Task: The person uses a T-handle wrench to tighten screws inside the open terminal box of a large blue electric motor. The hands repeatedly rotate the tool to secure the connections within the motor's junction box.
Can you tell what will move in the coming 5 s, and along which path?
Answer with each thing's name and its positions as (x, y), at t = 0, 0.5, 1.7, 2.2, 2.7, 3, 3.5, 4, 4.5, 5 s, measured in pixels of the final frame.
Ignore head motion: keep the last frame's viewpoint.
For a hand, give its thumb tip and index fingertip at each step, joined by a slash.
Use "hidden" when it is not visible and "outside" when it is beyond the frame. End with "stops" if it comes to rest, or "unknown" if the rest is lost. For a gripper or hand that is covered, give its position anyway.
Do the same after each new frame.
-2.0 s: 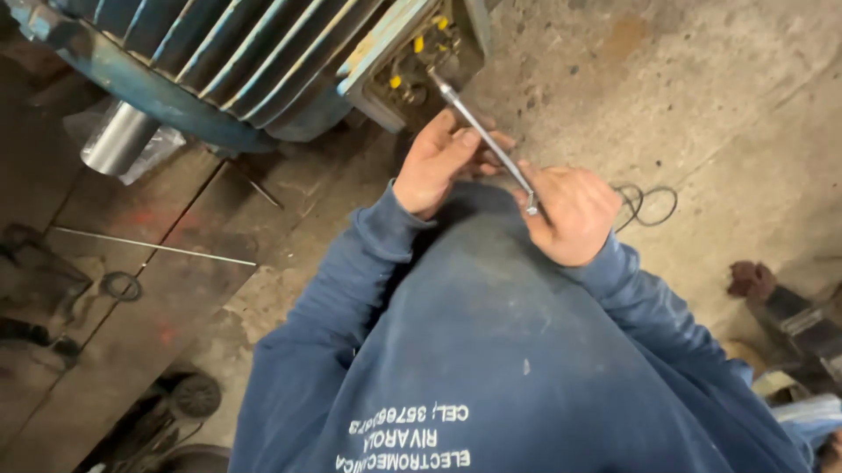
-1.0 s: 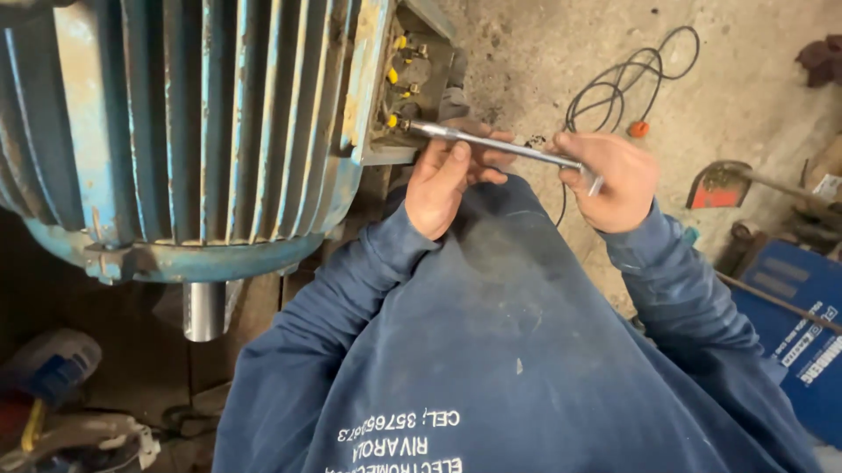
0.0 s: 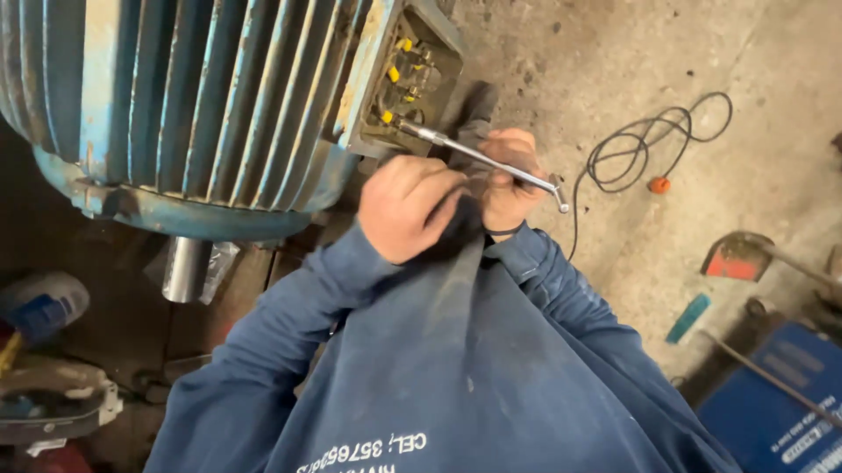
left hand: (462, 189)/(464, 171) (470, 158)/(478, 139) (461, 133)/(468, 114) (444, 198)/(456, 166) (460, 171)/(478, 136) (467, 151)/(483, 137) (457, 156)/(477, 130) (463, 152)/(477, 128) (467, 153)/(472, 153) (469, 162)/(476, 147)
right hand: (491, 178)/(490, 155) (480, 175)/(482, 150) (460, 167)/(471, 146) (533, 116)/(533, 96) (474, 173)/(486, 161) (493, 199)/(527, 163) (495, 188)/(520, 190) (495, 181)/(509, 178) (501, 194)/(526, 165) (503, 187)/(529, 164)

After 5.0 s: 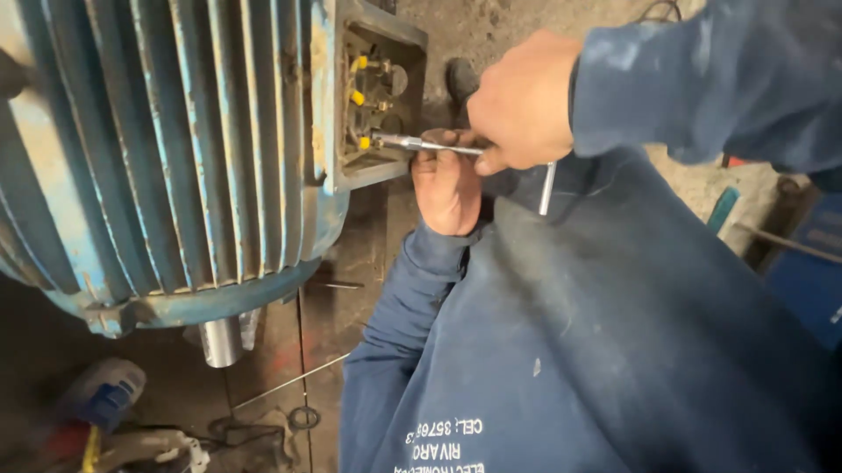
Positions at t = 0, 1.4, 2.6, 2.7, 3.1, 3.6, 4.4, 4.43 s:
left hand: (448, 153)/(452, 134) (454, 154)/(467, 138) (467, 157)/(476, 151) (470, 157)/(475, 149) (473, 162)/(474, 150) (460, 156)/(470, 142) (450, 150)/(469, 142) (449, 149)/(468, 141)
right hand: (491, 173)/(513, 139) (537, 184)/(534, 172) (536, 186)/(569, 163) (540, 172)/(558, 179) (548, 175)/(568, 151) (548, 184)/(559, 141) (518, 223)/(525, 146) (518, 225)/(523, 150)

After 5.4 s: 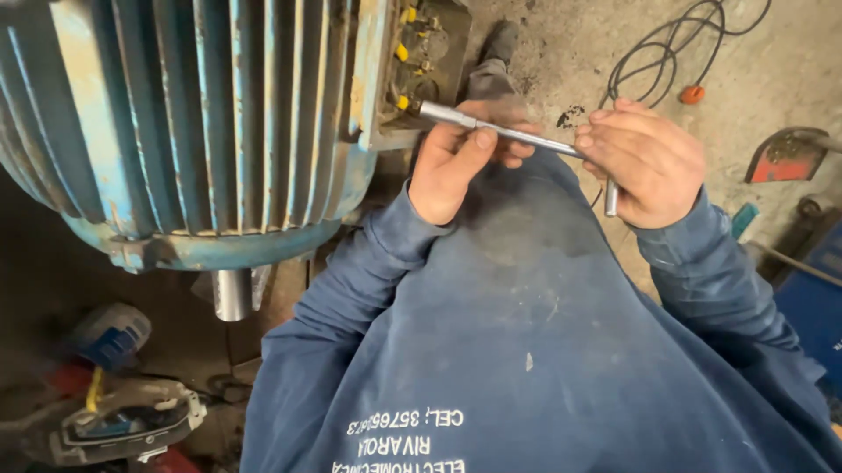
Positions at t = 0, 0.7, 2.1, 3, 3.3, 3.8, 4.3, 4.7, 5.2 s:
chrome T-handle socket wrench: (517, 134) (515, 127) (523, 136) (501, 128) (507, 115) (502, 122) (503, 118) (514, 119) (512, 114)
left hand: (489, 133)/(515, 116) (488, 129)/(514, 98) (481, 150)/(497, 119) (554, 158)/(580, 115) (563, 143)/(573, 105) (549, 137)/(578, 96) (553, 138)/(577, 88) (575, 138)/(575, 126) (535, 130)/(556, 109)
right hand: (580, 161)/(584, 139) (589, 156)/(571, 133) (511, 113)/(511, 98) (534, 135)/(534, 147) (519, 125)/(529, 108) (511, 135)/(502, 134) (492, 125)/(487, 140) (626, 66)/(603, 52) (646, 137)/(611, 159)

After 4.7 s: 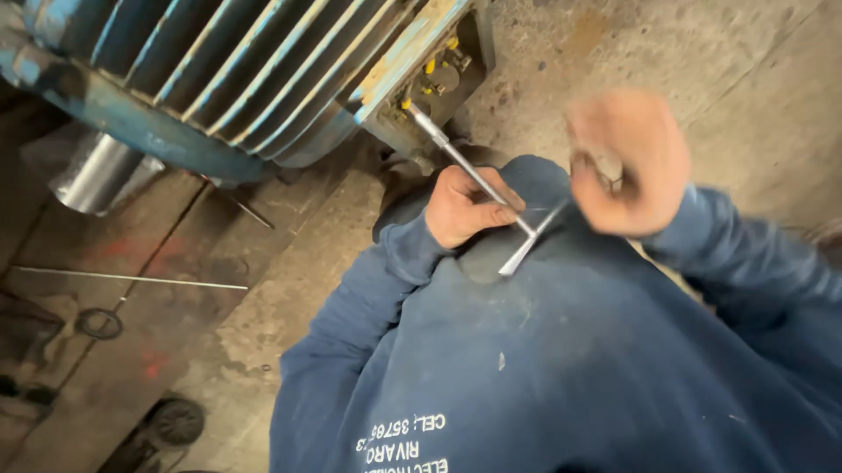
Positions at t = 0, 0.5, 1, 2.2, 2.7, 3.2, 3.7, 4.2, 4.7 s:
chrome T-handle socket wrench: (475, 175) (479, 170) (469, 181) (459, 187) (469, 183) stops
left hand: (511, 214)/(514, 206) (490, 191)/(508, 185) (469, 186)/(491, 184) (460, 186)/(480, 188) (463, 186)/(482, 186) (460, 183)/(476, 185) (455, 176)/(470, 176) stops
right hand: (570, 183)/(562, 165) (560, 240)/(528, 244) (542, 225)/(531, 242) (530, 230)/(493, 269) (548, 234)/(517, 252) (552, 233)/(537, 229) (546, 234)/(550, 219) (521, 239)/(548, 220) (533, 240)/(527, 242)

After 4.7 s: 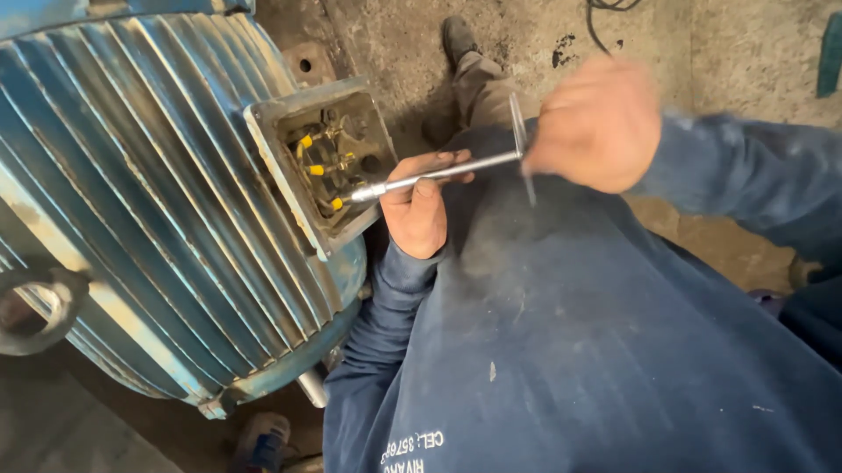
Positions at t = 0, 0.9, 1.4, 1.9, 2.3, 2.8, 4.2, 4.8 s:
chrome T-handle socket wrench: (439, 173) (441, 176) (449, 175) (449, 173) (447, 173) (444, 175) (437, 178) (462, 155)
left hand: (424, 185)/(443, 159) (433, 186)/(447, 161) (438, 185)/(454, 159) (438, 185)/(453, 159) (432, 183)/(450, 160) (418, 185)/(443, 159) (423, 184)/(452, 156) (456, 162)/(482, 125)
right hand: (541, 146)/(544, 148) (534, 148)/(533, 134) (538, 131)/(538, 146) (536, 143)/(555, 165) (535, 142)/(536, 169) (553, 115)/(539, 162) (501, 180)/(496, 117) (519, 147)/(514, 132)

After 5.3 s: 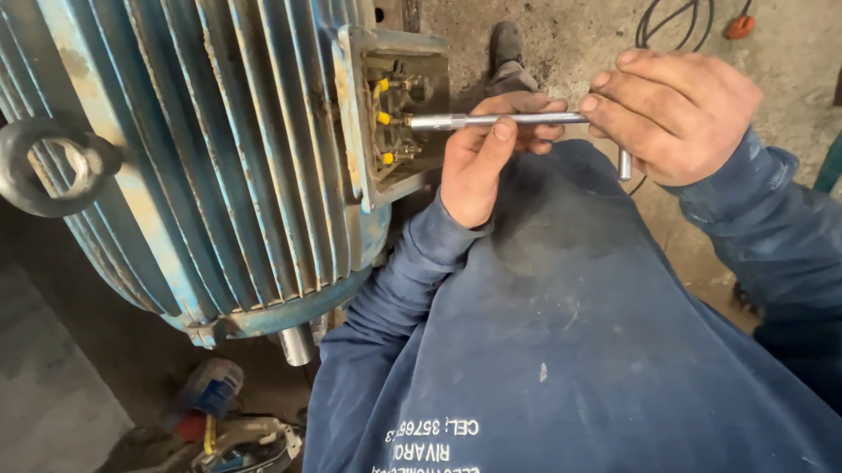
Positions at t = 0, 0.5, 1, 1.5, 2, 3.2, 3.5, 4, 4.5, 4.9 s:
chrome T-handle socket wrench: (518, 118) (512, 123) (503, 125) stops
left hand: (502, 123)/(535, 105) (506, 127)/(525, 103) (486, 126)/(493, 133) (500, 131)/(509, 108) (487, 112)/(506, 116) (497, 128)/(510, 112) (496, 119)/(513, 114) (489, 128)/(512, 103) (489, 130)/(509, 109) (489, 131)/(510, 114)
right hand: (587, 114)/(584, 99) (594, 122)/(584, 82) (604, 119)/(605, 114) (640, 108)/(635, 89) (606, 129)/(618, 69) (606, 133)/(622, 97) (564, 155)/(585, 102) (566, 151)/(600, 100) (581, 141)/(607, 110) (582, 133)/(600, 101)

